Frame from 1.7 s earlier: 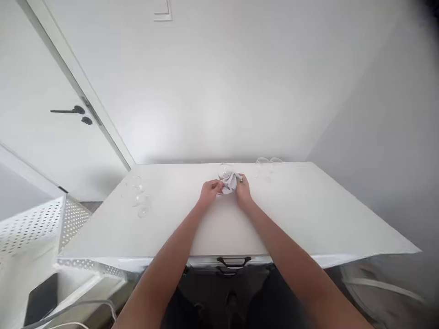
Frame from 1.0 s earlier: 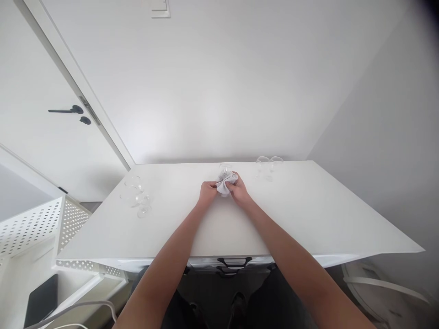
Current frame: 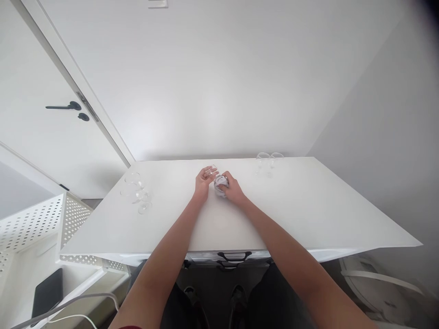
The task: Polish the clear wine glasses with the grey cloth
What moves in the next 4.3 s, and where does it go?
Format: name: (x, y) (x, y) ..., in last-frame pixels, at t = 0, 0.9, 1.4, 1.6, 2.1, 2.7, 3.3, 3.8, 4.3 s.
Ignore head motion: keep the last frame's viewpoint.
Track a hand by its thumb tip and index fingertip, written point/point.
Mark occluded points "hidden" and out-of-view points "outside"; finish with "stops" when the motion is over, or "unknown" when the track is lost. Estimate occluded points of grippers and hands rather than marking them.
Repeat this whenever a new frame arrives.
grey cloth: (221, 185) (226, 181) (230, 184) (229, 184) (218, 194) (250, 196) (278, 192) stops
clear wine glass: (213, 175) (212, 173) (213, 174) (212, 175) (217, 176) (254, 175) (277, 173) (281, 172) (282, 172)
left hand: (215, 173)/(213, 167) (216, 174)/(206, 164) (216, 174)/(207, 162) (215, 174)/(206, 162) (221, 177)/(215, 164) (214, 174)/(217, 175) (209, 173)/(216, 178) stops
right hand: (217, 184)/(224, 181) (226, 176)/(225, 176) (226, 180)/(231, 186) (226, 186)/(223, 183) (221, 197)/(211, 193) (253, 198)/(248, 195) (278, 194)/(275, 187) stops

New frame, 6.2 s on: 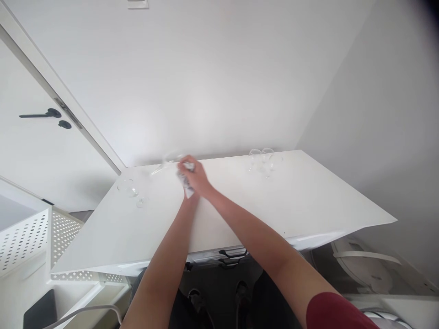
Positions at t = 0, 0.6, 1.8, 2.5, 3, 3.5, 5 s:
grey cloth: (187, 180) (215, 182) (207, 180) (206, 179) (206, 178) (209, 176) (210, 175)
clear wine glass: (171, 163) (199, 171) (194, 174) (196, 173) (196, 171) (198, 168) (199, 169)
right hand: (176, 167)/(179, 170) (215, 167)/(212, 168) (205, 183)/(203, 182) (204, 179)/(201, 174) (204, 179)/(201, 173) (208, 176)/(203, 171) (211, 172)/(206, 172)

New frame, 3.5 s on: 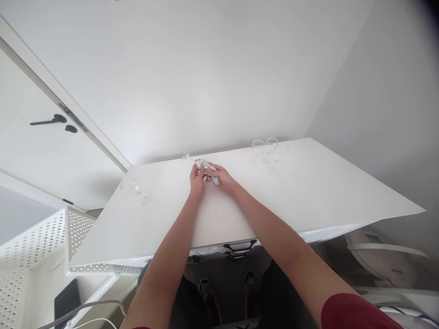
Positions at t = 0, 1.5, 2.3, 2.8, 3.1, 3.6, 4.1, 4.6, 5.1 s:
grey cloth: (209, 171) (210, 170) (210, 170) (223, 163) (224, 163) (225, 164) (214, 164) (212, 162) (211, 174)
clear wine glass: (198, 164) (199, 164) (200, 165) (215, 162) (219, 163) (221, 164) (208, 165) (195, 164) (188, 166)
left hand: (204, 165)/(203, 160) (203, 166)/(202, 161) (201, 164)/(203, 161) (212, 169)/(210, 159) (211, 169)/(215, 160) (217, 174)/(222, 170) (212, 168)/(207, 163) (204, 167)/(196, 161) (196, 165)/(187, 162)
right hand: (208, 171)/(203, 166) (211, 167)/(206, 167) (208, 170)/(205, 168) (225, 156)/(225, 158) (228, 155)/(228, 157) (227, 157)/(227, 157) (221, 160)/(220, 159) (222, 160)/(226, 159) (213, 166)/(211, 167)

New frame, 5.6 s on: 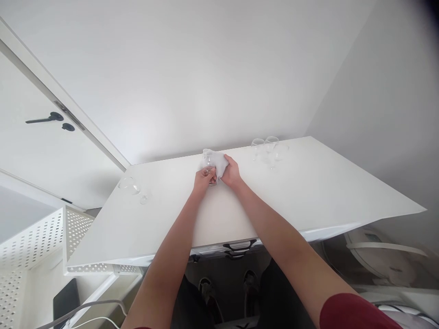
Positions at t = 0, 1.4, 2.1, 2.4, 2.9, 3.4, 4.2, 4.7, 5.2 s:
grey cloth: (217, 164) (222, 165) (208, 168) (213, 170) (213, 178) (209, 176) (224, 164) (215, 168) (216, 171)
clear wine glass: (209, 162) (222, 165) (209, 158) (213, 157) (204, 162) (200, 162) (200, 162) (199, 164) (204, 166)
left hand: (216, 168)/(216, 171) (221, 175)/(220, 173) (209, 167)/(207, 174) (204, 165)/(201, 169) (200, 162)/(206, 159) (197, 162)/(203, 159) (206, 165)/(199, 158) (208, 166)/(194, 160) (213, 168)/(202, 159)
right hand: (224, 154)/(219, 158) (229, 152)/(227, 157) (208, 165)/(208, 163) (210, 162)/(211, 164) (209, 163)/(204, 168) (204, 169)/(205, 173) (227, 158)/(226, 161) (218, 158)/(216, 161) (216, 164)/(218, 162)

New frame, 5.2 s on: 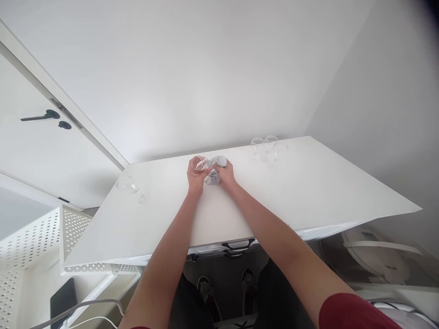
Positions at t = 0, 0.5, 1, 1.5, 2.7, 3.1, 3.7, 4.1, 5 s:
grey cloth: (215, 170) (218, 170) (210, 179) (212, 181) (255, 177) (255, 178) (252, 185) (230, 198) (125, 193)
clear wine glass: (202, 165) (201, 164) (199, 164) (212, 164) (260, 157) stops
left hand: (212, 168)/(201, 159) (207, 165)/(196, 156) (206, 165)/(196, 157) (207, 165)/(194, 155) (203, 163)/(202, 177) (204, 163)/(203, 177) (202, 163)/(198, 176) (199, 162)/(195, 176) (194, 164)/(192, 176)
right hand: (215, 163)/(217, 162) (214, 162)/(217, 162) (207, 177)/(203, 175) (212, 185)/(212, 178) (256, 180)/(254, 172) (256, 180)/(255, 172) (253, 183)/(257, 171) (230, 198)/(231, 195) (119, 198)/(118, 185)

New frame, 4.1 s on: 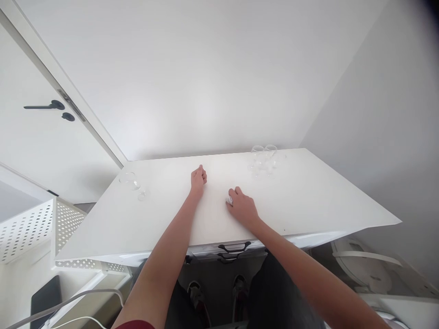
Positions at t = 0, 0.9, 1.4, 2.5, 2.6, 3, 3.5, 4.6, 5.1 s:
grey cloth: (230, 201) (128, 188) hidden (212, 177) (207, 178) (205, 175) (207, 175) (204, 174) (204, 175)
clear wine glass: (133, 184) (129, 182) hidden (193, 168) stops
left hand: (203, 164)/(198, 177) (198, 165)/(195, 177) (202, 167)/(204, 172) (188, 163)/(192, 163) (187, 164)/(192, 164) (190, 163)/(193, 164) stops
right hand: (230, 201)/(231, 198) (123, 193)/(122, 180) unknown

